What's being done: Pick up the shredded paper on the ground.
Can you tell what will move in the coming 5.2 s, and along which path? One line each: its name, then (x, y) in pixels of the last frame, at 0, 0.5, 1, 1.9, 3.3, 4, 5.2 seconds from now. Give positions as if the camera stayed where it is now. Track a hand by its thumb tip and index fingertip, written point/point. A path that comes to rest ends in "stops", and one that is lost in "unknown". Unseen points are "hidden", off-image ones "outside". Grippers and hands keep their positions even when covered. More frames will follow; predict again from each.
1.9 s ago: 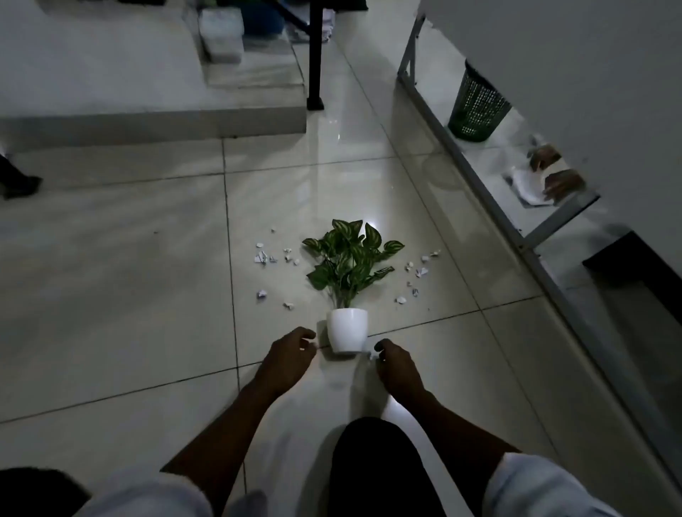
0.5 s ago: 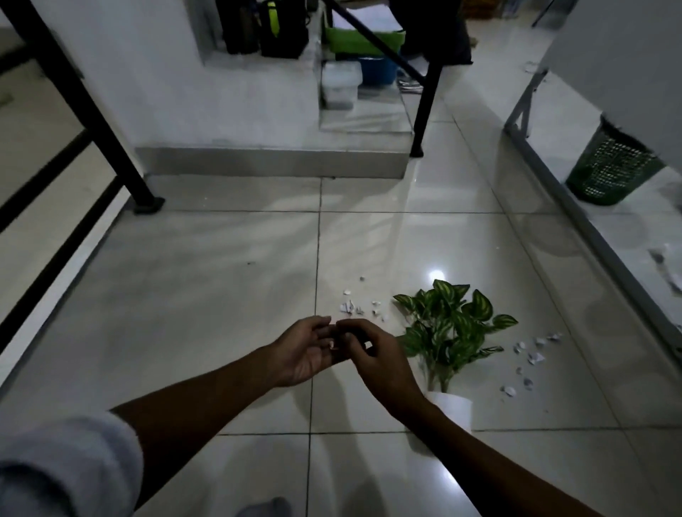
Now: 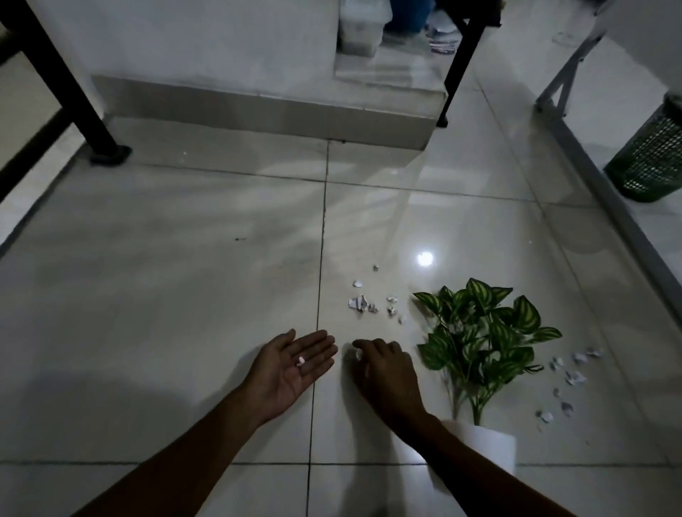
bunch of crumpled white paper scraps: (300, 361) (333, 359) (331, 361) (323, 345) (333, 350) (319, 343) (320, 349)
left hand: (303, 335)/(329, 341) (328, 336)/(354, 341) (326, 341)/(351, 348) (316, 327)/(339, 332) (332, 325)/(354, 335) (316, 318)/(335, 323) (318, 323)/(337, 330)
right hand: (357, 363)/(356, 346) (349, 354)/(347, 337) (384, 386)/(380, 381) (360, 314)/(356, 307) (383, 315)/(388, 301) (367, 327)/(361, 306) (324, 330)/(311, 318)

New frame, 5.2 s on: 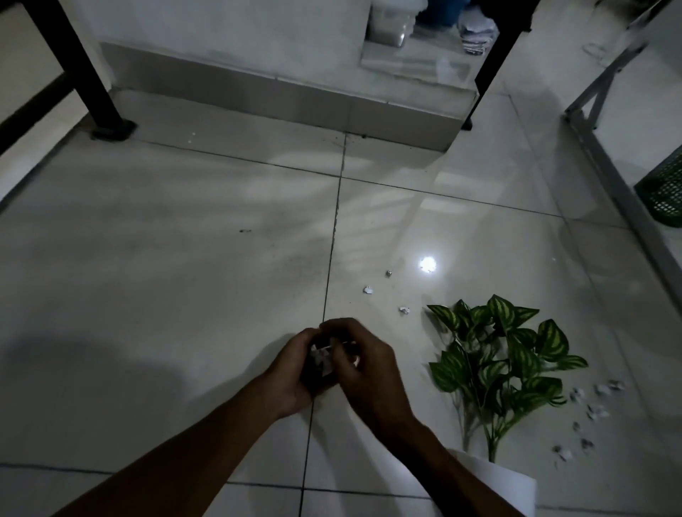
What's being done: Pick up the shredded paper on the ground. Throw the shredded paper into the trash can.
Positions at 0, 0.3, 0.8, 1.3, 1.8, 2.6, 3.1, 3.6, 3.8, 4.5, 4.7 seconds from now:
leafy plant in white pot: (499, 403) (499, 403) (499, 403) (499, 403) (499, 403) (506, 421) (512, 378) (346, 301) (344, 298) (337, 307) (337, 307)
bunch of crumpled white paper scraps: (324, 359) (320, 360) (311, 354) (317, 352) (344, 366) (410, 476) (412, 456) (309, 432) (309, 441) (431, 416) (429, 410)
left hand: (324, 330)/(345, 340) (322, 332)/(346, 344) (312, 327)/(336, 338) (317, 326)/(340, 337) (347, 343)/(366, 353) (431, 427)/(420, 460) (428, 414)/(423, 444) (317, 391)/(307, 416) (329, 401)/(310, 428) (433, 382)/(453, 404) (432, 380)/(452, 398)
right hand: (333, 341)/(319, 327) (419, 313)/(420, 297) (397, 280)/(387, 263) (365, 300)/(356, 290) (343, 386)/(338, 385) (460, 476)/(525, 441) (467, 472)/(542, 426) (319, 371)/(367, 328) (315, 366)/(374, 317) (471, 385)/(463, 379) (487, 358)/(480, 329)

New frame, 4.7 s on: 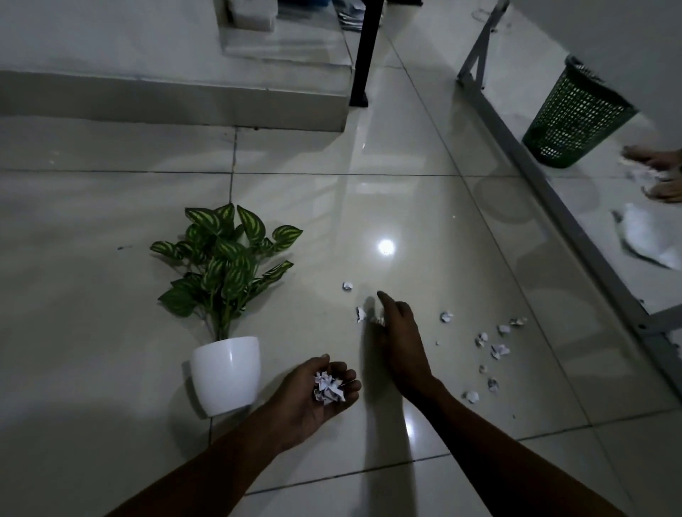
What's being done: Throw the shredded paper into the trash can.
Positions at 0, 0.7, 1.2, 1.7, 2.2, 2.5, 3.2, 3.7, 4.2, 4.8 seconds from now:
bunch of crumpled white paper scraps: (328, 388) (318, 378) (322, 358) (316, 358) (337, 362) (364, 368) (434, 409) (429, 412) (436, 409) (424, 405)
left hand: (331, 358)/(347, 371) (319, 351)/(337, 362) (322, 331)/(341, 334) (322, 331)/(333, 341) (336, 340)/(356, 343) (369, 343)/(383, 348) (432, 381)/(454, 396) (429, 385)/(446, 397) (442, 387)/(462, 395) (427, 379)/(446, 394)
right hand: (386, 324)/(378, 298) (367, 320)/(359, 321) (347, 341)/(322, 329) (357, 300)/(346, 277) (342, 346)/(334, 338) (404, 366)/(386, 344) (480, 387)/(493, 367) (474, 412)/(465, 405) (454, 403)/(440, 383) (490, 377)/(485, 365)

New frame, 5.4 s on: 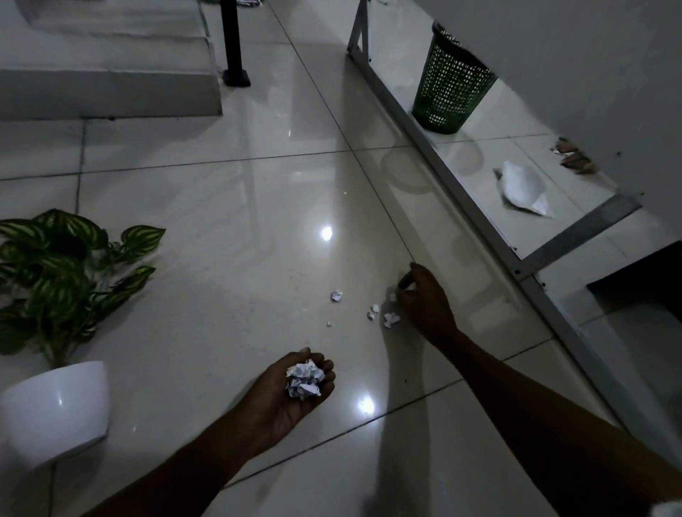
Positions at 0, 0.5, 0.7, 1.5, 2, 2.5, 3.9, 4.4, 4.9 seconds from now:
bunch of crumpled white paper scraps: (305, 379) (311, 381) (312, 377) (297, 377) (301, 371) (295, 371) (275, 360) (272, 358) (281, 365)
left hand: (308, 352)/(324, 362) (315, 356)/(331, 365) (316, 351)/(332, 361) (306, 347)/(324, 355) (306, 346)/(322, 355) (300, 344)/(314, 351) (287, 333)/(303, 338) (287, 338)/(295, 341) (287, 336)/(285, 349)
right hand: (400, 293)/(404, 290) (389, 325)/(399, 321) (377, 310)/(377, 309) (313, 373)/(299, 359) (365, 341)/(349, 330) (370, 319)/(362, 314) (282, 363)/(268, 353) (275, 379)/(260, 357) (334, 326)/(332, 317)

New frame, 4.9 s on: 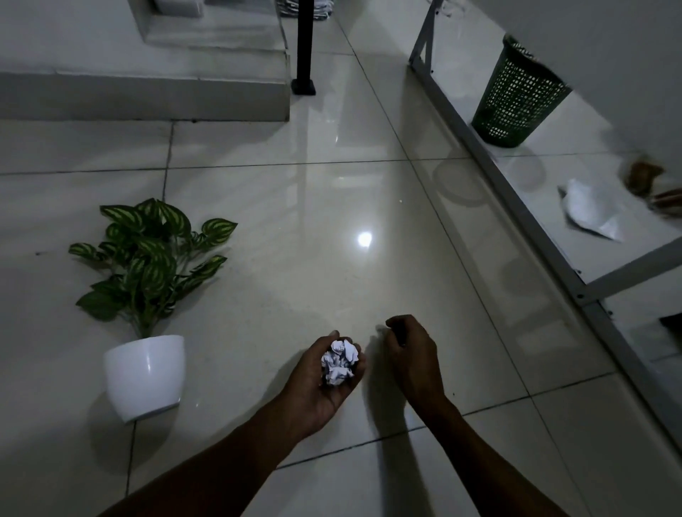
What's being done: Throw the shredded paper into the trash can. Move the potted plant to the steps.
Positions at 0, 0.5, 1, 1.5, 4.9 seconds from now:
bunch of crumpled white paper scraps: (339, 361) (340, 362) (349, 358) (654, 468) hidden
left hand: (346, 334)/(343, 347) (346, 336)/(348, 349) (355, 330)/(367, 341) (656, 435)/outside (56, 444)/(79, 431)
right hand: (387, 331)/(385, 322) (375, 324)/(370, 325) (365, 347)/(361, 343) outside (138, 402)/(166, 386)

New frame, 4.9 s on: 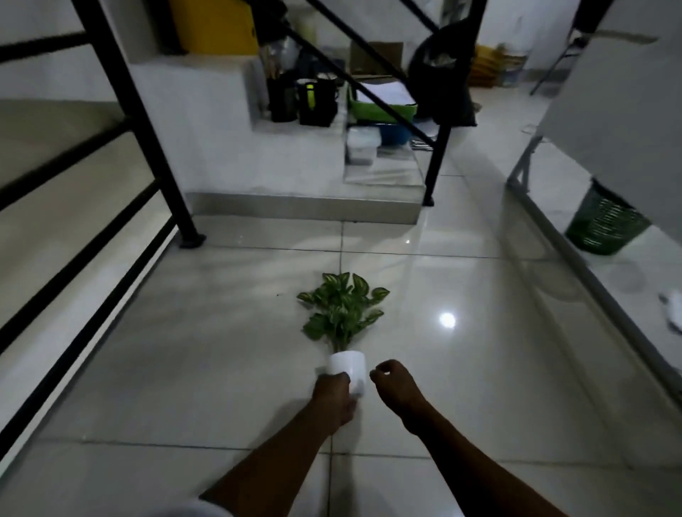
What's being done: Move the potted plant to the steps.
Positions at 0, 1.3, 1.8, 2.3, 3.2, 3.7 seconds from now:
leafy plant in white pot: (343, 333) (281, 211) (266, 190) (263, 194) (257, 197) (257, 196)
left hand: (352, 381)/(349, 382) (262, 238)/(268, 237) (251, 221)/(247, 214) (250, 218)/(247, 212) (244, 222)/(240, 220) (244, 220)/(242, 218)
right hand: (376, 374)/(380, 373) (269, 237)/(282, 225) (249, 224)/(259, 207) (253, 218)/(256, 204) (253, 218)/(256, 209) (255, 216)/(261, 210)

